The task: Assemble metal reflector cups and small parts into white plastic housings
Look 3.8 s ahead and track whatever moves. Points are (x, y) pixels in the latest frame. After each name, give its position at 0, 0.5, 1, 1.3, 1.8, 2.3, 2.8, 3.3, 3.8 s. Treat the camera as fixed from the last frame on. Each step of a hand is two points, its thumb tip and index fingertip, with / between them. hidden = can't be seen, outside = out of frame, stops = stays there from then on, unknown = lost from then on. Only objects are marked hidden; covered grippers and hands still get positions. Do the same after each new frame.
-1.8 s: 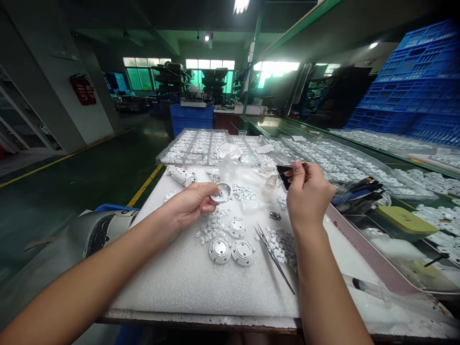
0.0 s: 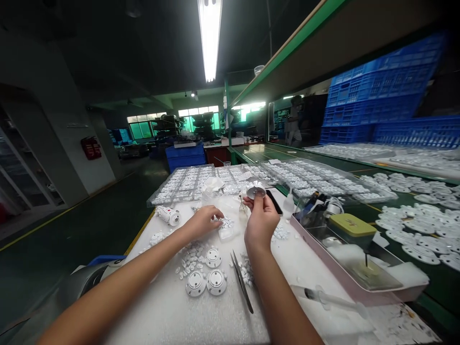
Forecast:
round white housing with metal reflector cup: (256, 193) (241, 195) (215, 206) (210, 209) (202, 213) (205, 209) (201, 213) stops
translucent glue squeeze bottle: (229, 231) (229, 231) hidden hidden hidden hidden hidden hidden (247, 201)
small white plastic part: hidden (223, 221) (197, 202) (194, 203) (200, 210) (205, 204) hidden hidden hidden
left hand: (222, 222)/(224, 221) (225, 222)/(222, 222) (200, 203)/(197, 205) (195, 202)/(195, 201) (200, 211)/(200, 212) (202, 213)/(206, 203) (198, 211)/(200, 205) (196, 210)/(197, 207) (199, 211)/(197, 211)
right hand: (259, 189)/(251, 191) (246, 191)/(239, 193) (222, 207)/(215, 203) (216, 210)/(208, 206) (209, 215)/(201, 208) (210, 211)/(204, 208) (230, 234)/(220, 225) (232, 226)/(227, 230) (233, 196)/(249, 199)

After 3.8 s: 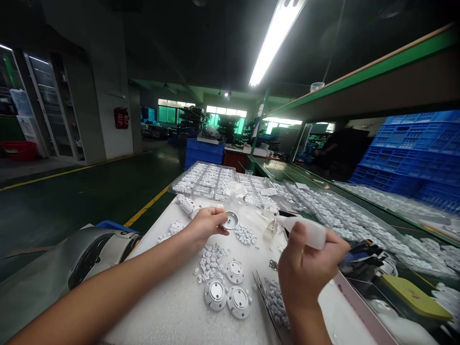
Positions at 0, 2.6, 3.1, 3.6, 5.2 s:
round white housing with metal reflector cup: (230, 220) hidden hidden (229, 225) (230, 230)
translucent glue squeeze bottle: (303, 231) (237, 238) stops
thin dark applicator stick: (275, 219) (275, 219) (275, 218) (305, 231) (280, 220)
right hand: (295, 221)/(309, 230) (234, 245)/(239, 235) (271, 212)/(277, 216) (314, 230)/(302, 224) (286, 213)/(283, 216)

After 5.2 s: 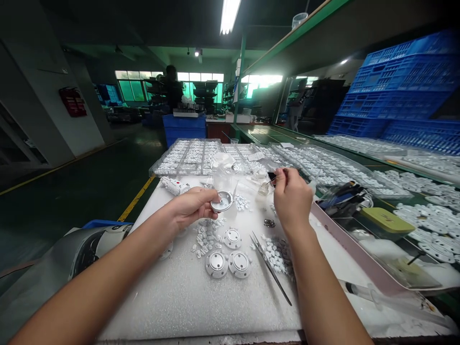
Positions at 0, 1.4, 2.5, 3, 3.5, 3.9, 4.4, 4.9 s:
round white housing with metal reflector cup: (221, 201) (240, 195) (420, 193) (410, 190) (324, 186) (256, 197) (234, 204) (231, 203)
small white plastic part: hidden hidden hidden hidden hidden (251, 185) (235, 198) (233, 197)
left hand: (224, 200)/(219, 200) (236, 194)/(235, 197) (273, 221)/(280, 223) (284, 217)/(288, 227) unknown
right hand: (277, 171)/(273, 175) (245, 199)/(240, 188) (424, 191)/(400, 191) (412, 185)/(396, 182) (337, 188)/(336, 168) (267, 195)/(274, 183) (244, 202)/(239, 195) (242, 203)/(236, 202)

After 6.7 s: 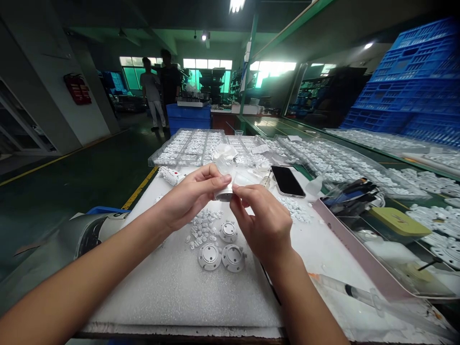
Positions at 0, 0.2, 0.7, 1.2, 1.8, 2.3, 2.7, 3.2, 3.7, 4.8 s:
round white housing with metal reflector cup: (225, 192) (224, 192) (229, 190) (229, 194) (214, 173) (203, 174) (213, 188) (217, 196) stops
translucent glue squeeze bottle: (230, 204) (230, 204) (230, 204) (230, 204) (230, 204) (230, 198) (259, 184) (267, 196) (264, 196) (262, 194)
left hand: (232, 178)/(216, 187) (233, 178)/(221, 188) (234, 201)/(238, 187) (230, 198)/(249, 188) (216, 168)/(217, 160) (209, 171)/(204, 171) (215, 186)/(210, 183) (219, 194)/(216, 190) stops
right hand: (236, 194)/(230, 193) (235, 195)/(229, 193) (239, 197)/(237, 195) (240, 198)/(238, 200) (259, 178)/(269, 173) (226, 200)/(234, 200) (247, 184)/(260, 172) (261, 188)/(262, 187) (258, 189)/(259, 188) (256, 190)/(257, 188)

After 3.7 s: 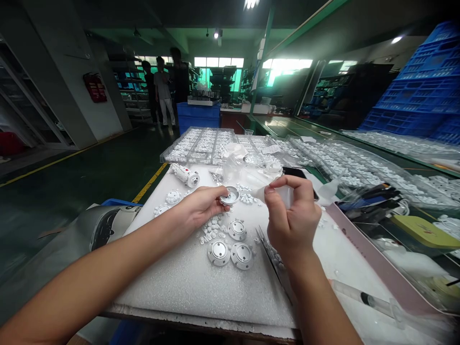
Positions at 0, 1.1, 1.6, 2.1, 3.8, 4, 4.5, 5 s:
translucent glue squeeze bottle: (279, 196) (276, 194) (252, 187) (247, 201) stops
thin dark applicator stick: (283, 176) (283, 176) (283, 176) hidden (301, 167) (307, 166) (292, 174) (289, 174)
right hand: (272, 189)/(273, 187) (269, 189)/(271, 188) (248, 189)/(265, 186) (257, 183)/(282, 181) (314, 165)/(300, 166) (313, 161)/(298, 169) (300, 165)/(291, 173) (263, 177)/(267, 169)

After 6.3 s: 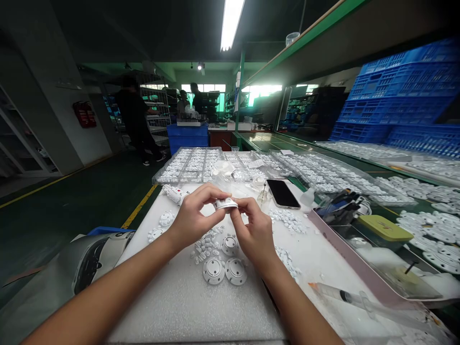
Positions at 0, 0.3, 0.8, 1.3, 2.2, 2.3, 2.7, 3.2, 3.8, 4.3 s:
round white housing with metal reflector cup: (226, 204) (225, 205) (226, 206) (225, 209) (227, 207) (228, 207) (230, 209) (232, 206) (231, 208) (164, 163)
left hand: (228, 206)/(231, 199) (227, 209)/(231, 201) (231, 207)/(226, 200) (232, 210)/(223, 206) (235, 211)/(226, 205) (235, 213)/(227, 205) (234, 220)/(230, 207) (236, 222)/(233, 199) (237, 226)/(239, 190) (177, 172)/(170, 157)
right hand: (233, 207)/(231, 206) (233, 209)/(231, 210) (231, 207)/(229, 209) (228, 209)/(227, 217) (237, 208)/(233, 208) (238, 208)/(233, 206) (240, 211)/(235, 204) (244, 209)/(239, 201) (242, 210)/(234, 199) (245, 199)/(250, 185)

